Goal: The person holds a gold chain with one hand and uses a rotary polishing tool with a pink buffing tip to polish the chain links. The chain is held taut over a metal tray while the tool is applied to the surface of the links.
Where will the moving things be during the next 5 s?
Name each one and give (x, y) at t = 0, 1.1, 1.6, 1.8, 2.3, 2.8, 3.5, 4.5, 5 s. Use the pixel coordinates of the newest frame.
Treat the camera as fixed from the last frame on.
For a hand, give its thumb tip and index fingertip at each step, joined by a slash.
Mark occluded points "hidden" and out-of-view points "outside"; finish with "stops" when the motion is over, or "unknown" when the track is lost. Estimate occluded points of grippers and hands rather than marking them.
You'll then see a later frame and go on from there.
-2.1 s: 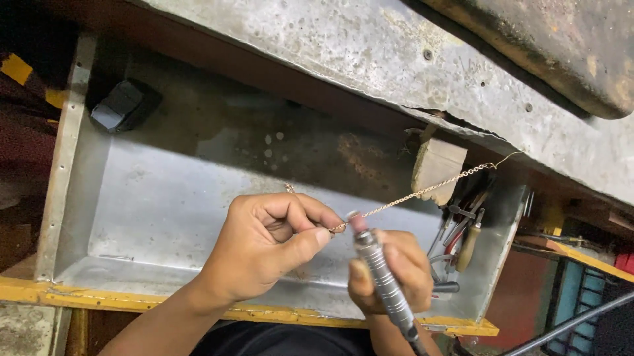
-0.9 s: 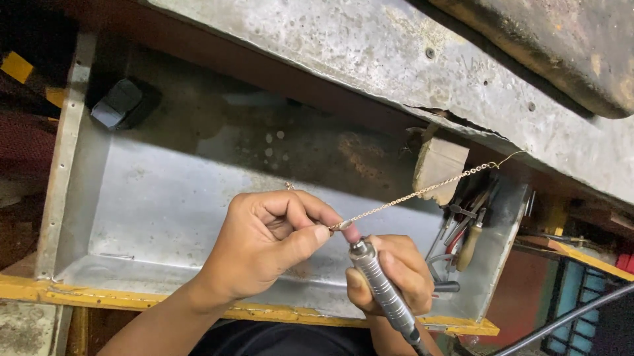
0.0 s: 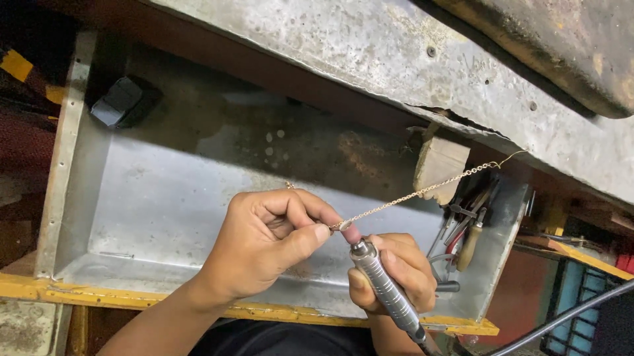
silver rotary polishing tool with pink tip: (383, 287) (399, 280) (395, 284) (387, 285) (390, 288) (379, 281) (394, 272) hidden (412, 282)
right hand: (357, 275)/(388, 257) (377, 270)/(406, 257) (371, 272)/(400, 259) (360, 274)/(389, 259) (366, 276)/(396, 260) (353, 269)/(386, 256) (368, 258)/(401, 246) (365, 236)/(346, 217) (409, 275)/(403, 250)

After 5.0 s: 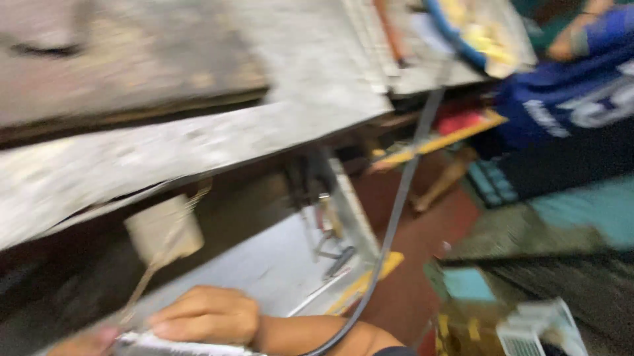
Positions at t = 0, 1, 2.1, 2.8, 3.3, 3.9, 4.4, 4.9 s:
gold chain: hidden (122, 285) (113, 286) (103, 291) (101, 292) (112, 286) (113, 285) (118, 284)
silver rotary polishing tool with pink tip: (183, 348) (179, 352) (182, 348) outside outside (179, 349) outside outside
right hand: (170, 348)/(159, 328) (154, 354)/(163, 324) outside/(173, 323) outside/(169, 334) outside/(166, 337) outside/(169, 325) outside/(160, 335) outside/(148, 348)

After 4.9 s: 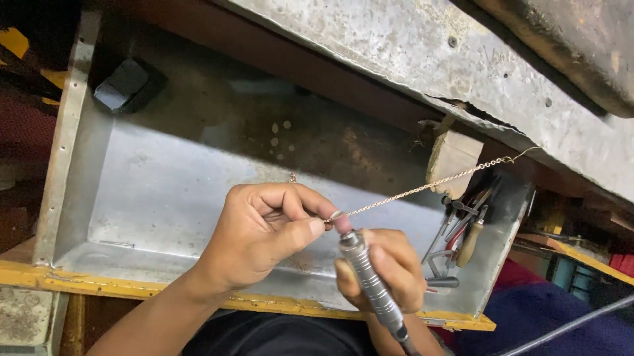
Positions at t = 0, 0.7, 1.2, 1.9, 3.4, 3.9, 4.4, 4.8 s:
gold chain: (418, 190) (418, 191) (417, 190) (421, 196) (356, 178) (368, 177) (386, 174) (419, 187)
silver rotary polishing tool with pink tip: (371, 281) (379, 283) (393, 280) (384, 278) (441, 286) (435, 306) (429, 323) (418, 311)
left hand: (323, 221)/(306, 239) (322, 222)/(309, 239) (323, 222)/(309, 239) (326, 228)/(305, 243) (264, 225)/(251, 228) unknown
right hand: (348, 263)/(378, 250) (356, 266)/(386, 255) (365, 266)/(396, 253) (360, 268)/(390, 252) (414, 275)/(434, 250) unknown

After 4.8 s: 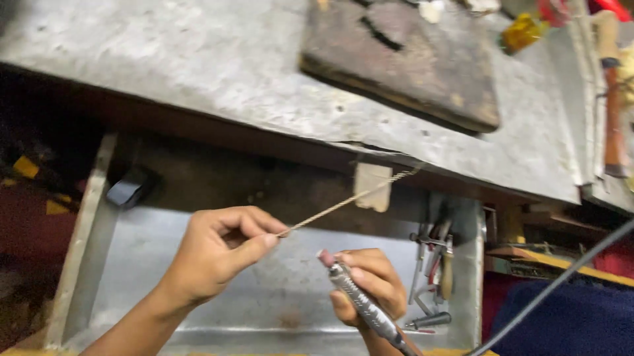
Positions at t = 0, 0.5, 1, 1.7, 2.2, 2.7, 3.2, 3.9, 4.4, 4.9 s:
gold chain: (344, 203) (341, 206) (338, 207) (336, 204) (330, 203) (336, 205) stops
silver rotary polishing tool with pink tip: (363, 303) (342, 284) (341, 293) (340, 294) (335, 294) (336, 293) (342, 289) (342, 290) (338, 293) (338, 295)
right hand: (339, 295)/(353, 272) (324, 274)/(344, 256) (321, 284)/(340, 266) (323, 285)/(340, 266) (316, 288)/(333, 266) (318, 288)/(336, 265) (324, 286)/(344, 265) (323, 287)/(343, 266) (320, 288)/(339, 266) (319, 290)/(337, 267)

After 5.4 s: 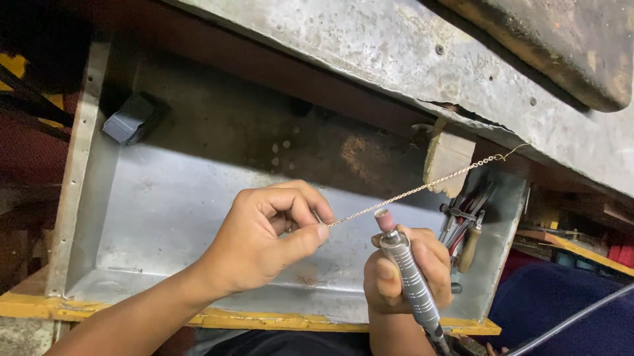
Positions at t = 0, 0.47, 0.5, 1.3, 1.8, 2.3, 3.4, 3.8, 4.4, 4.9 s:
silver rotary polishing tool with pink tip: (411, 278) (410, 279) (411, 279) (412, 280) (394, 282) (388, 290) (391, 297) (388, 294) (401, 270) (413, 278)
left hand: (326, 228)/(311, 241) (326, 214)/(310, 230) (326, 214)/(310, 230) (332, 218)/(339, 219) (335, 235)/(344, 235) (338, 234)/(350, 237) (336, 234)/(347, 237) (335, 235)/(346, 236) (335, 235)/(340, 240) (327, 240)/(331, 252)
right hand: (389, 265)/(413, 250) (390, 270)/(414, 251) (389, 269)/(415, 251) (388, 271)/(414, 252) (370, 272)/(396, 252) (360, 281)/(390, 262) (367, 286)/(395, 266) (363, 283)/(392, 265) (374, 256)/(399, 244) (388, 270)/(415, 251)

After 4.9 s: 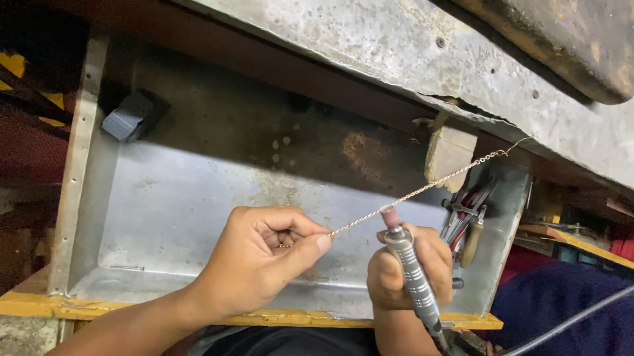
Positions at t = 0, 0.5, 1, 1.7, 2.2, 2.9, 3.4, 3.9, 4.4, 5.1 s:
silver rotary polishing tool with pink tip: (413, 274) (382, 278) (374, 279) (394, 282) (373, 283) (375, 285) (378, 285) (379, 286) (388, 284) (380, 285)
left hand: (327, 237)/(331, 248) (320, 236)/(324, 246) (319, 234)/(323, 244) (319, 229)/(315, 240) stops
right hand: (388, 266)/(415, 246) (358, 265)/(383, 250) (350, 265)/(376, 250) (371, 270)/(397, 256) (350, 273)/(374, 255) (350, 274)/(376, 256) (352, 274)/(379, 257) (356, 273)/(382, 256) (364, 271)/(391, 254) (356, 276)/(382, 256)

